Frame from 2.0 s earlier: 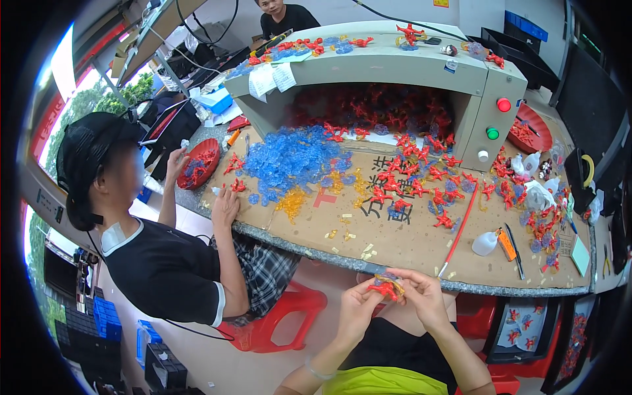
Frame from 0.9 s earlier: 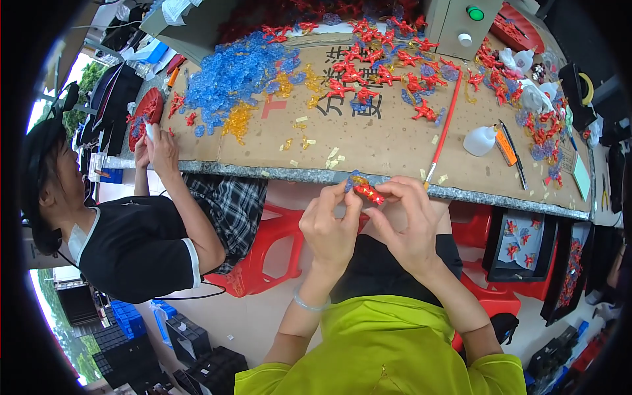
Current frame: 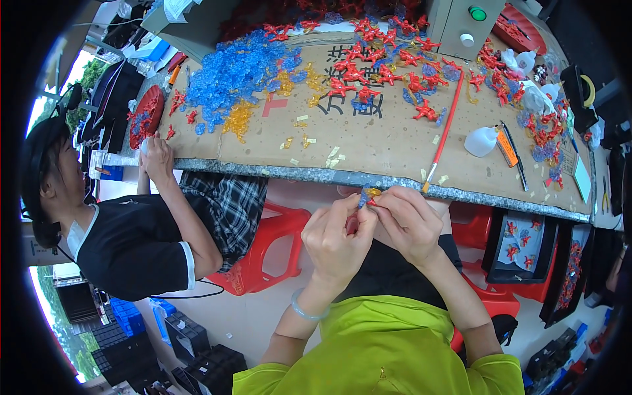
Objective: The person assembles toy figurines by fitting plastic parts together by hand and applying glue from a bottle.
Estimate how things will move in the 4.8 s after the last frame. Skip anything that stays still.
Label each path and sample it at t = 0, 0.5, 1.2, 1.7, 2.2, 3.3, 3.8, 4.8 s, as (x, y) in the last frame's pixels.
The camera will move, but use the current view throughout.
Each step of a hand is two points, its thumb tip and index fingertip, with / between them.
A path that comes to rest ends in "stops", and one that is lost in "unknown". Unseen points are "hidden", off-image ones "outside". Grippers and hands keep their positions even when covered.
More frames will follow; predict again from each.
red toy figurine with yellow swirl and blue base: (370, 198) (372, 198) (376, 199) (381, 193) (389, 201) (380, 198) (378, 198) (370, 199)
right hand: (380, 208)/(383, 199) (382, 207)/(385, 196) (380, 209)/(392, 193) (380, 203)/(391, 180) (389, 210)/(401, 189) (382, 209)/(394, 189) (380, 209)/(393, 188) (379, 211)/(389, 198)

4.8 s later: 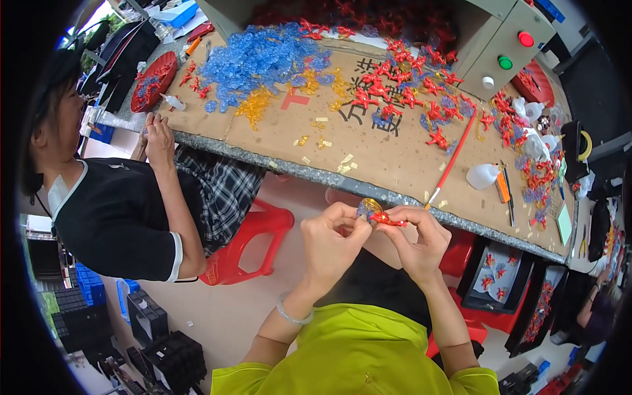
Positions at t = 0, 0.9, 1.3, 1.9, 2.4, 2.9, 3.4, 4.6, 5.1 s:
red toy figurine with yellow swirl and blue base: (377, 214) (388, 224) (395, 228) (385, 226) (386, 235) (390, 240) (393, 246) (383, 250) (384, 232)
left hand: (364, 218)/(362, 218) (369, 231)/(366, 227) (375, 234)/(372, 231) (370, 226)/(378, 215) (372, 236)/(379, 228) (377, 239)/(385, 232) (378, 242)/(380, 230) (375, 243)/(382, 231) (375, 234)/(380, 226)
right hand: (383, 226)/(396, 216) (388, 232)/(402, 225) (392, 238)/(407, 230) (393, 239)/(399, 236) (393, 251)/(397, 243) (394, 253)/(403, 246) (398, 249)/(408, 239) (397, 262)/(403, 246) (399, 239)/(401, 230)

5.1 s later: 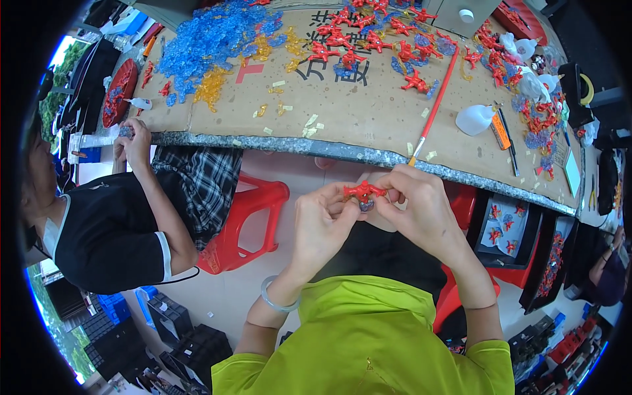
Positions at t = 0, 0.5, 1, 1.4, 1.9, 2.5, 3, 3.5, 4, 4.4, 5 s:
red toy figurine with yellow swirl and blue base: (364, 194) (360, 187) (352, 182) (349, 184) (328, 186) (331, 208) (320, 213) (317, 214) (314, 216) (315, 213) (323, 212)
left hand: (355, 197)/(361, 188) (367, 192)/(364, 187) (349, 179)/(364, 183) (342, 182)/(365, 186) (311, 193)/(337, 202) (339, 214)/(347, 220) (324, 221)/(337, 219) (321, 222)/(335, 219) (319, 221)/(333, 217) (316, 220)/(331, 216) (326, 218)/(338, 214)
right hand: (382, 200)/(383, 190) (378, 203)/(384, 194) (380, 197)/(383, 154) (386, 203)/(390, 162) (373, 224)/(373, 181) (358, 238)/(364, 192) (345, 240)/(345, 196) (341, 239)/(337, 197) (338, 237)/(333, 195) (337, 237)/(334, 194) (345, 235)/(342, 192)

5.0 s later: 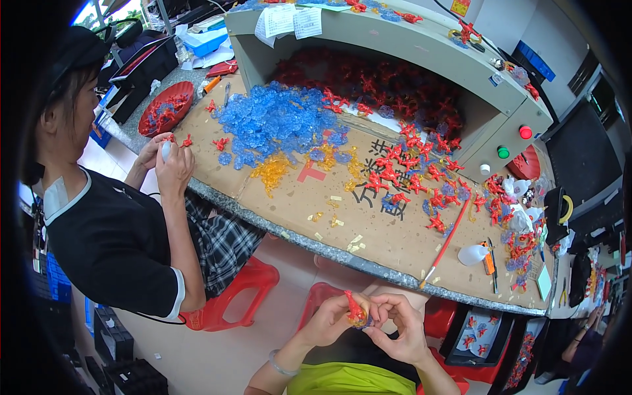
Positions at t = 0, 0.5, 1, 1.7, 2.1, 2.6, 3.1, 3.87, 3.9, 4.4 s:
left hand: (359, 316)/(366, 314) (364, 314)/(368, 314) (363, 319)/(373, 316) (348, 324)/(359, 321) (357, 329)/(368, 326) (359, 329)/(369, 322) (360, 325)/(369, 321) (363, 323)/(373, 319) stops
right hand: (367, 330)/(375, 299) (367, 329)/(376, 301) (366, 334)/(376, 302) (355, 339)/(363, 305) (362, 342)/(372, 309) (363, 341)/(373, 308) (365, 337)/(374, 306) (367, 335)/(377, 303) stops

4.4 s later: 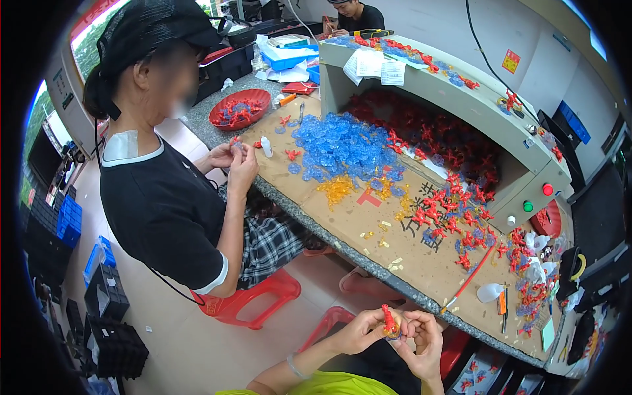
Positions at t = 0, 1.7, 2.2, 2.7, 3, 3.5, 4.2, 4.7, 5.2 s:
red toy figurine with yellow swirl and blue base: (390, 324) (396, 325) (394, 328) (392, 331) (406, 315) (414, 311) (419, 323) stops
left hand: (394, 329)/(401, 330) (400, 331)/(402, 330) (398, 333)/(401, 333) (396, 335)/(401, 335) (409, 316)/(416, 321) (413, 309)/(421, 315) (418, 318)/(421, 328) (411, 321)/(422, 325) (410, 320)/(418, 314)
right hand: (393, 343)/(409, 316) (398, 344)/(414, 317) (397, 346)/(413, 319) (395, 349)/(411, 322) (411, 341)/(428, 313) (421, 336)/(436, 309) (413, 338)/(422, 305) (412, 338)/(419, 312) (412, 333)/(420, 305)

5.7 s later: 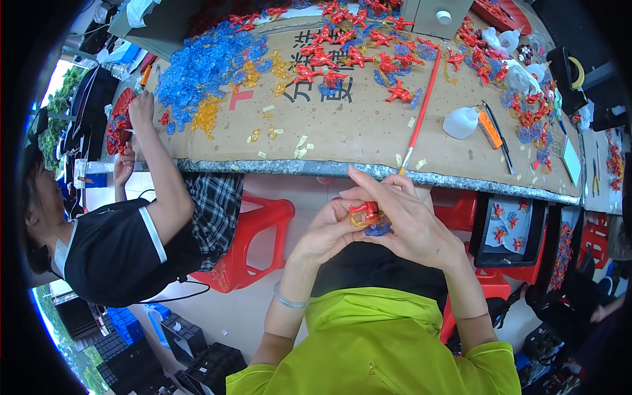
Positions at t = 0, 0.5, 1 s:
red toy figurine with yellow swirl and blue base: (368, 216) (362, 193) (351, 186)
left hand: (363, 213)/(378, 202) (361, 197)/(372, 193) (353, 195)/(357, 186)
right hand: (368, 235)/(354, 170) (378, 216)/(392, 173) (367, 207)/(369, 198)

